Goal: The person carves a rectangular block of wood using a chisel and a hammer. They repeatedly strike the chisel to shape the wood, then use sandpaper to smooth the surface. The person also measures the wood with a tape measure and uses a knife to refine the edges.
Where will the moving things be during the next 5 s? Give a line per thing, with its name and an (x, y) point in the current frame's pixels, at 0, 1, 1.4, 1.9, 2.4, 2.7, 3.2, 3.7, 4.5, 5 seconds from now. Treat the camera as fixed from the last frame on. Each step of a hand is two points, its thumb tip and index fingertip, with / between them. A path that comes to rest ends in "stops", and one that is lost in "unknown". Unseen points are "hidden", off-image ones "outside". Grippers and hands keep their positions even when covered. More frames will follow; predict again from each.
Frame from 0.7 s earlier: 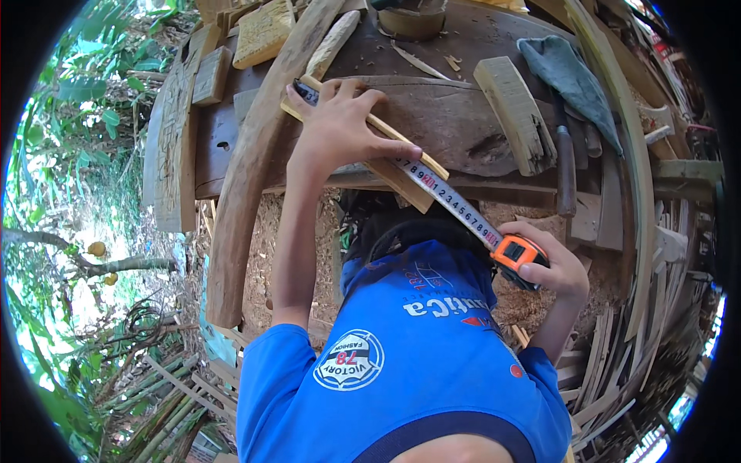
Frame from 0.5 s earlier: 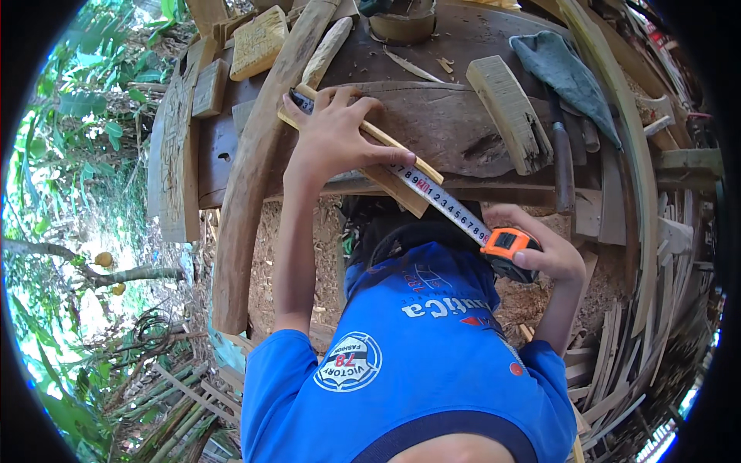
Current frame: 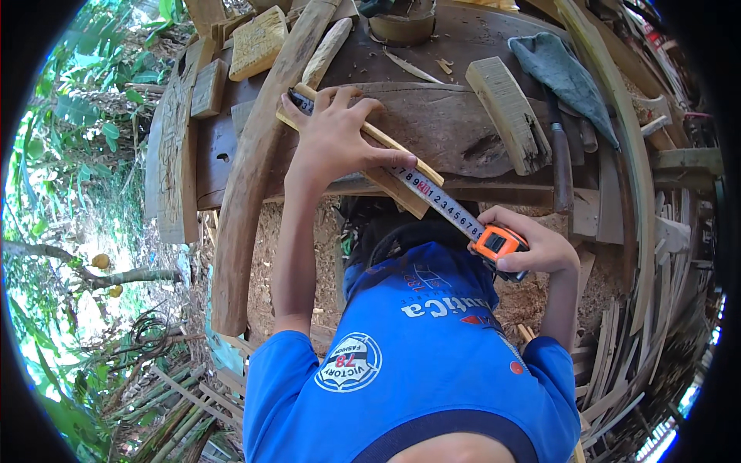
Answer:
rectangular light wood block: (357, 152) (341, 105) (315, 112) (326, 138) (325, 136) (327, 145) (379, 105) (372, 128) (391, 119) (391, 119)
orange and black tape measure: (499, 249) (534, 290) (536, 303) (490, 247) (444, 191) (569, 208) (615, 172) (614, 178) stops
left hand: (405, 166)/(376, 106) (401, 127)/(346, 55) (374, 117)/(307, 46) (392, 145)/(318, 95) (385, 150)/(341, 104) (387, 159)/(335, 106) (459, 156)/(467, 76) (468, 124)/(463, 80) outside outside
right hand: (498, 270)/(478, 229) (557, 301)/(517, 267) (551, 306)/(510, 280) (516, 258)/(459, 195) (452, 201)/(430, 136) (597, 212)/(586, 166) (604, 166)/(626, 151) outside (574, 259)/(579, 245) (595, 242)/(600, 231)

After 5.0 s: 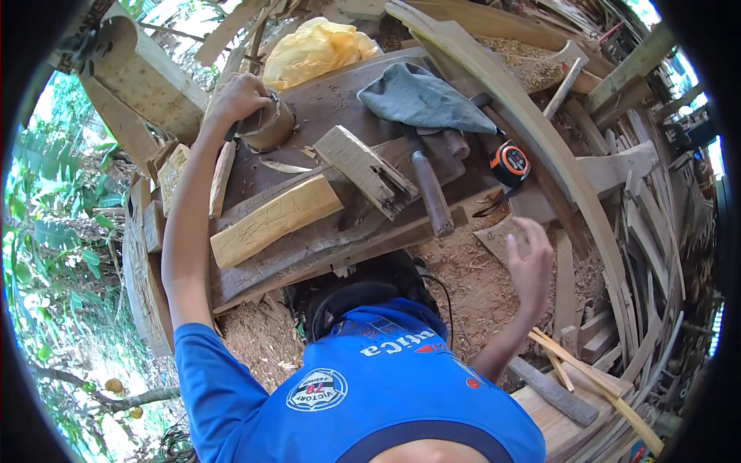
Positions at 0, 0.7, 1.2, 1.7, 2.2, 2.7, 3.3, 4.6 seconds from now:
rectangular light wood block: (277, 220) (282, 222) (270, 207) (283, 213) (273, 208) (272, 207) (279, 224) (279, 224)
claw hammer with wooden handle: (546, 185) (529, 147) (581, 157) (552, 235) (465, 224) (405, 235) (395, 244) (387, 240)
left hand: (265, 101)/(261, 95) (229, 228)/(227, 227) (210, 200)/(209, 212) (237, 190)/(231, 203) (265, 193)/(266, 181) (272, 192)/(270, 170) (275, 215)/(269, 192) (283, 215)/(279, 209)
right hand: (517, 235)/(520, 221) (545, 175)/(557, 167) (583, 173)/(579, 172) (539, 236)/(533, 226) (453, 235)/(452, 232) (401, 258)/(407, 259) (383, 268)/(389, 266) (380, 266)/(387, 265)

